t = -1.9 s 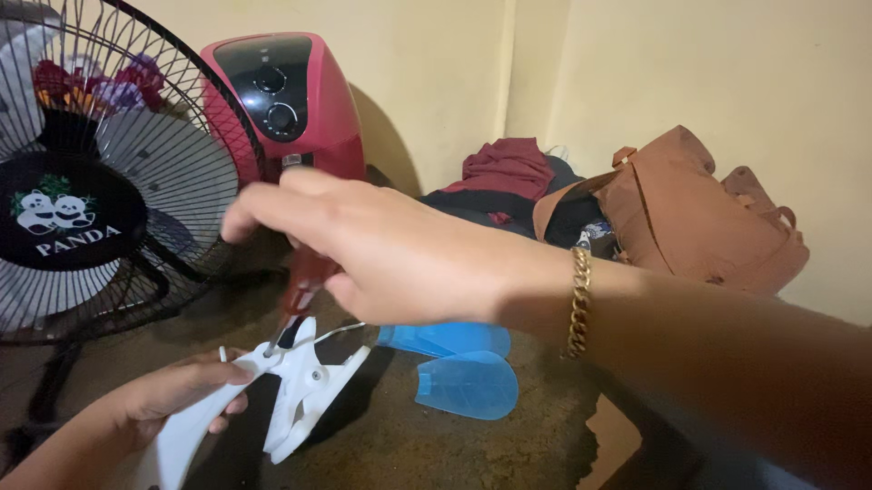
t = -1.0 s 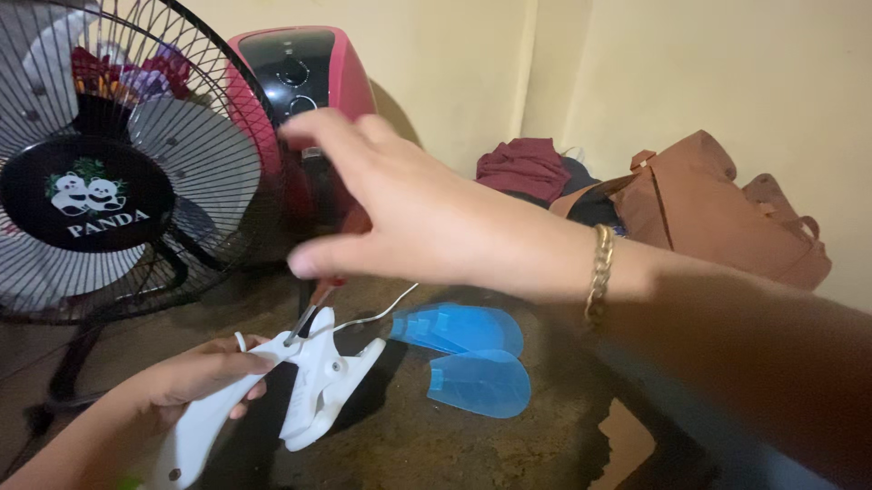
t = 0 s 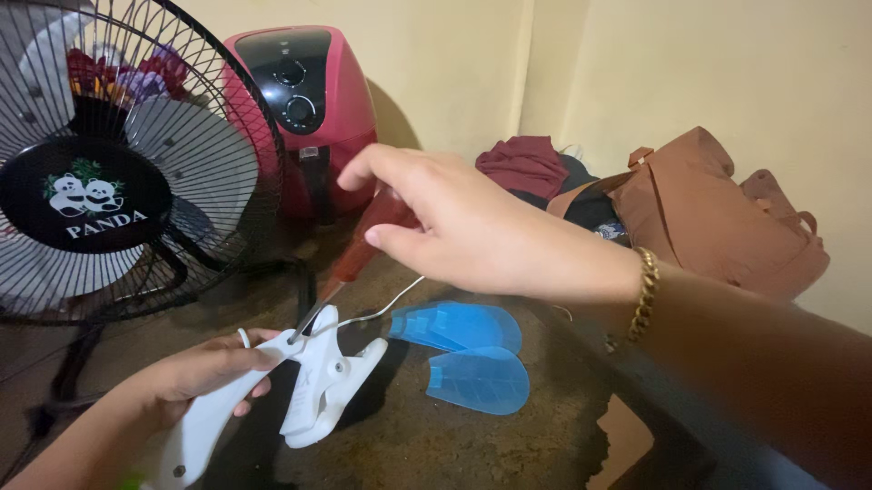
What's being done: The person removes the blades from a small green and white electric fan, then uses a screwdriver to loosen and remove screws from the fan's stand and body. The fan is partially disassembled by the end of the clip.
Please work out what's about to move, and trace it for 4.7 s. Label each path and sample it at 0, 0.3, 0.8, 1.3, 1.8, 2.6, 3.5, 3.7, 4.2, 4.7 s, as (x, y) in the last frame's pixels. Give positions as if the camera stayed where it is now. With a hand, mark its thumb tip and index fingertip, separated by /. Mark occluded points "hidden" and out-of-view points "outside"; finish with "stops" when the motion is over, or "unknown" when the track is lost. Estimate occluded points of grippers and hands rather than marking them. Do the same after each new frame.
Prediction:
small green and white clip fan: (252, 376) (252, 373) (240, 384) (205, 390) (165, 385) (234, 387) (241, 400) (256, 395) (257, 398) (266, 388)
red-handled screwdriver: (354, 259) (390, 229) (416, 351) (387, 385) (399, 414) stops
left hand: (286, 356)/(291, 346) (276, 358)/(265, 379) (270, 364)/(268, 348) (263, 420)/(280, 347) (221, 406)/(259, 336) (286, 400)/(291, 355) (310, 420)/(289, 378) (335, 402)/(314, 364) (233, 409)/(150, 428) (219, 392)/(133, 387)
right hand: (373, 236)/(350, 185) (438, 199)/(417, 163) (437, 386)/(436, 357) (395, 460)/(404, 408) (280, 458)/(270, 447) (348, 346)/(350, 339) (360, 414)/(360, 402) (360, 366)/(366, 346) (322, 393)/(320, 351) (381, 328)/(395, 277)

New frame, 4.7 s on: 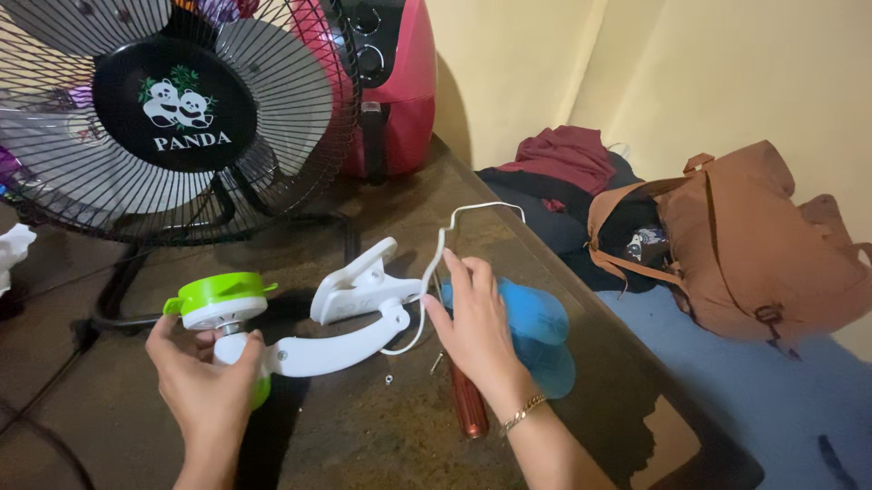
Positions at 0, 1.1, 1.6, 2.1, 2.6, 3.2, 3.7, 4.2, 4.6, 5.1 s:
small green and white clip fan: (300, 340) (316, 313) (312, 320) (307, 325) (312, 321) (315, 321) (312, 318) (312, 318) (311, 317) (306, 312)
red-handled screwdriver: (459, 374) (408, 369) (432, 341) (471, 351) (449, 413) (448, 410) (443, 405) (444, 404) (443, 404) (433, 395)
left hand: (256, 336)/(175, 318) (304, 365)/(274, 297) (305, 349)/(280, 314) (298, 348)/(284, 329) (305, 341)/(295, 328) (306, 340)/(296, 326) (307, 337)/(298, 323) (306, 340)/(296, 327) (306, 339)/(296, 322) (301, 333)/(293, 316)
right hand: (427, 298)/(449, 249) (408, 388)/(406, 364) (412, 409)/(427, 366) (509, 403)/(503, 333) (501, 466)/(494, 411) (492, 454)/(489, 398) (488, 452)/(485, 396) (489, 447)/(487, 395) (488, 449)/(486, 393) (500, 465)/(454, 380)

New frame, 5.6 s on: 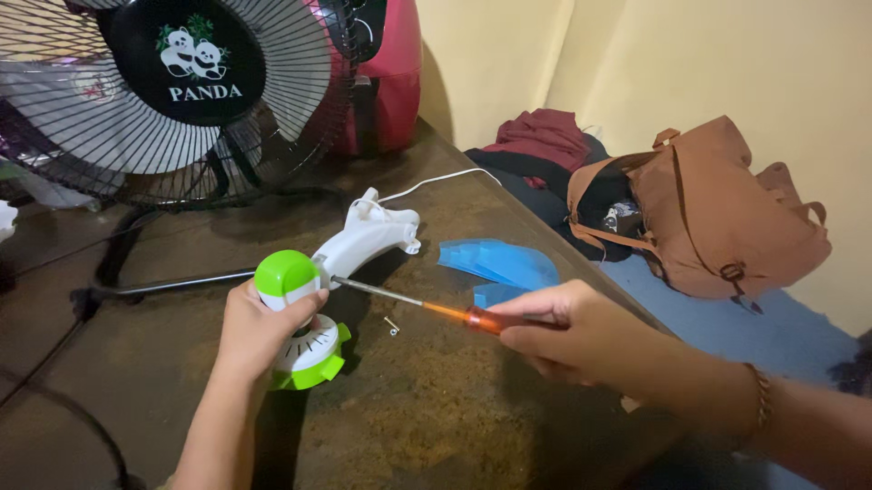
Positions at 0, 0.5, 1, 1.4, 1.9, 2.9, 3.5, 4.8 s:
small green and white clip fan: (323, 278) (319, 275) (317, 270) (320, 276) (304, 266) (321, 277) stops
red-handled screwdriver: (456, 314) (453, 280) (453, 292) (462, 270) (440, 287) (449, 308) (460, 306) (453, 324)
left hand: (321, 299)/(314, 289) (320, 290)/(313, 281) (318, 293)/(309, 279) (314, 294)/(305, 284) (301, 287)/(295, 278) (318, 298)/(310, 286) stops
right hand: (505, 331)/(485, 321) (532, 277)/(514, 266) (509, 285)/(519, 307) (552, 232)/(533, 240) (506, 322)/(501, 291) (517, 342)/(516, 312) (530, 305)/(534, 349) (519, 339)/(507, 304)

